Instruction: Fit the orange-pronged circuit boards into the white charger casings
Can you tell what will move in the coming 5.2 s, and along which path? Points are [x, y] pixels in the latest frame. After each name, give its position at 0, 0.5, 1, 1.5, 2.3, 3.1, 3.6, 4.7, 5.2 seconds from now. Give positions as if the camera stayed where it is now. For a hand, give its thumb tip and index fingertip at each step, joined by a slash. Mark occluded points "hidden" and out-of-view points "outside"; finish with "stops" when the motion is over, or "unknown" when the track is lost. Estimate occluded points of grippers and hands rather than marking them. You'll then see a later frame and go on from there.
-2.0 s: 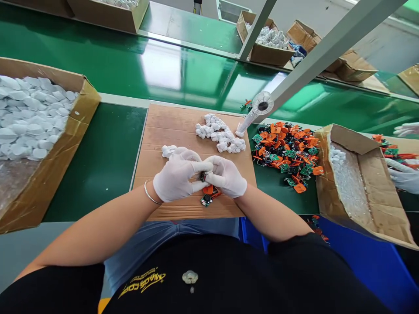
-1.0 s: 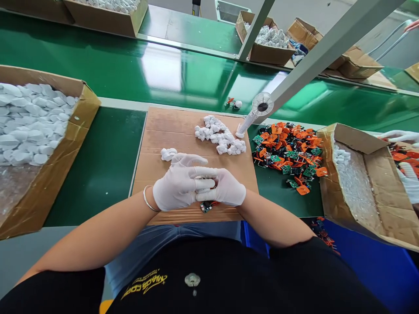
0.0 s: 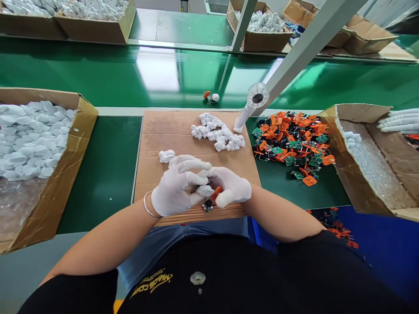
orange-pronged circuit board: [215, 189] [214, 205] [214, 200] [211, 195] [209, 193] [206, 196] [209, 199] [207, 195] [211, 197]
left hand: [209, 186]/[204, 183] [214, 209]/[221, 182] [212, 195]/[212, 187] [208, 191]/[207, 161] [205, 180]/[206, 157] [207, 182]/[217, 170] [209, 184]/[217, 177] [211, 197]/[212, 169] [213, 189]/[220, 175]
right hand: [212, 203]/[202, 189] [214, 202]/[204, 189] [211, 193]/[206, 176] [211, 187]/[206, 176] [207, 183]/[198, 179] [199, 199]/[204, 185] [200, 192]/[205, 186] [201, 192]/[200, 192] [199, 191]/[197, 190]

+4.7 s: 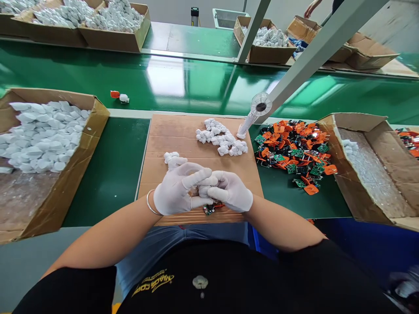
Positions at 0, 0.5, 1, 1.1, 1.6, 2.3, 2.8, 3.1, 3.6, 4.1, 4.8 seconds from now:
orange-pronged circuit board: [209, 196] [214, 197] [209, 101] [196, 89] [182, 90] [159, 91] stops
white charger casing: [205, 189] [215, 187] hidden hidden hidden [148, 89] stops
small bunch of white plastic pieces: [172, 158] [172, 158] [172, 158] [172, 158] [172, 158] [172, 158] [172, 158] [172, 158] [174, 159] [202, 153] [210, 161]
left hand: [213, 198]/[216, 170] [216, 190]/[224, 176] [177, 107]/[175, 110] [173, 100]/[171, 106] [176, 120]/[173, 106] [164, 117]/[164, 109] [167, 119]/[165, 113] [172, 125]/[171, 121] [169, 166]/[169, 157] [200, 156]/[207, 152] [209, 163]/[213, 161]
right hand: [204, 192]/[203, 193] [202, 191]/[200, 190] [222, 148]/[212, 144] [222, 148]/[213, 145] [220, 147]/[216, 143] [211, 154]/[212, 153] [218, 154]/[222, 149] [219, 155]/[219, 149] [221, 154]/[220, 155] [215, 156]/[215, 151] [206, 166]/[204, 158]

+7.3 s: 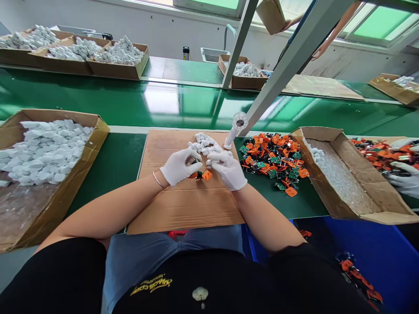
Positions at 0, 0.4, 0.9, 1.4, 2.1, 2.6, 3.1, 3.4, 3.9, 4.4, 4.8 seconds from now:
orange-pronged circuit board: [192, 163] [194, 167] [200, 164] [201, 167] [202, 170] [204, 175] [204, 174] [204, 173] [204, 176] [202, 180] [208, 189]
left hand: [201, 165]/[199, 160] [202, 162]/[201, 158] [202, 164]/[206, 155] [201, 166]/[199, 157] [205, 169]/[204, 159] [207, 174]/[206, 163] [206, 172]/[205, 162] [206, 171]/[204, 162] [207, 174]/[207, 163] [210, 179]/[211, 172] [212, 189]/[215, 177]
right hand: [208, 163]/[209, 158] [206, 166]/[207, 158] [212, 161]/[210, 155] [214, 160]/[210, 157] [209, 168]/[209, 158] [208, 169]/[209, 164] [206, 172]/[208, 162] [208, 168]/[209, 158] [207, 171]/[208, 166] [208, 176]/[210, 167] [207, 185]/[208, 176]

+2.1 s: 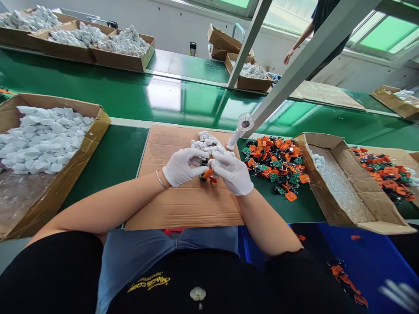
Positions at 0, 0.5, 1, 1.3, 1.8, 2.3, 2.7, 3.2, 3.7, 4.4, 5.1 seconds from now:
orange-pronged circuit board: [206, 169] [208, 175] [208, 174] [208, 172] [208, 175] [207, 179] [213, 188] [202, 195] [198, 195] [194, 191] [190, 191]
white charger casing: hidden hidden hidden hidden hidden hidden [213, 183] [205, 191] [204, 191] stops
left hand: [208, 168]/[208, 158] [210, 174]/[210, 162] [209, 172]/[208, 162] [209, 170]/[207, 161] [210, 173]/[211, 163] [213, 179]/[215, 171] [216, 190]/[220, 178] [207, 195]/[211, 185] [207, 195]/[208, 185] [206, 191]/[210, 179] [205, 190]/[211, 178]
right hand: [213, 168]/[213, 158] [212, 169]/[213, 163] [209, 172]/[212, 161] [212, 168]/[213, 158] [211, 170]/[212, 166] [212, 176]/[214, 166] [211, 185]/[212, 175] [206, 194]/[203, 179] [201, 196]/[199, 179] [202, 189]/[202, 178] [204, 187]/[203, 176]

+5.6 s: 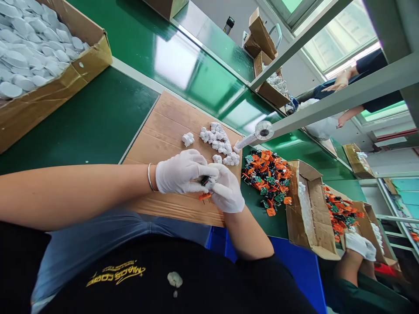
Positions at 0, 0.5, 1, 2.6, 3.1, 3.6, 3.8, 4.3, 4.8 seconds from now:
orange-pronged circuit board: [204, 188] [208, 198] [203, 191] [207, 213] [210, 209] [214, 197] [213, 189] [215, 187] [212, 190]
white charger casing: [209, 183] [209, 186] [208, 188] [212, 203] [209, 194] [208, 188] [212, 181] stops
left hand: [212, 188]/[215, 178] [209, 192]/[215, 186] [203, 187]/[211, 186] [214, 208]/[222, 197] [212, 204]/[221, 189] unknown
right hand: [211, 186]/[208, 171] [213, 193]/[202, 177] [199, 202]/[203, 188] [214, 209]/[209, 203] [211, 202]/[208, 198] [215, 196]/[219, 193] [210, 193]/[223, 192] [217, 189]/[225, 189] [217, 184]/[217, 185]

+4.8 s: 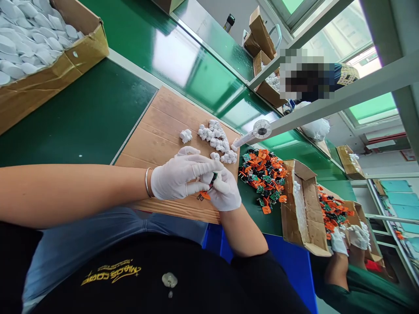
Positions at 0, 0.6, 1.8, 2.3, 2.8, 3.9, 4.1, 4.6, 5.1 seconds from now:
orange-pronged circuit board: [209, 187] [202, 193] hidden [204, 195] [200, 200] [208, 91] [207, 88] [247, 54] [247, 54]
white charger casing: [208, 178] [204, 182] [204, 187] [208, 185] [205, 188] hidden hidden [219, 49] [219, 49]
small bunch of white plastic pieces: [186, 135] [186, 135] [186, 135] [186, 135] [186, 135] [186, 135] [186, 135] [187, 129] [189, 121]
left hand: [211, 184]/[227, 166] [205, 191]/[209, 187] [208, 188]/[213, 189] [209, 187]/[216, 180] [211, 187]/[216, 179] [186, 83]/[181, 85] [186, 80]/[180, 78] [188, 142]/[190, 126] [195, 127]/[191, 121]
right hand: [214, 181]/[214, 182] [199, 194]/[198, 192] [191, 191]/[196, 193] [209, 184]/[195, 175] unknown

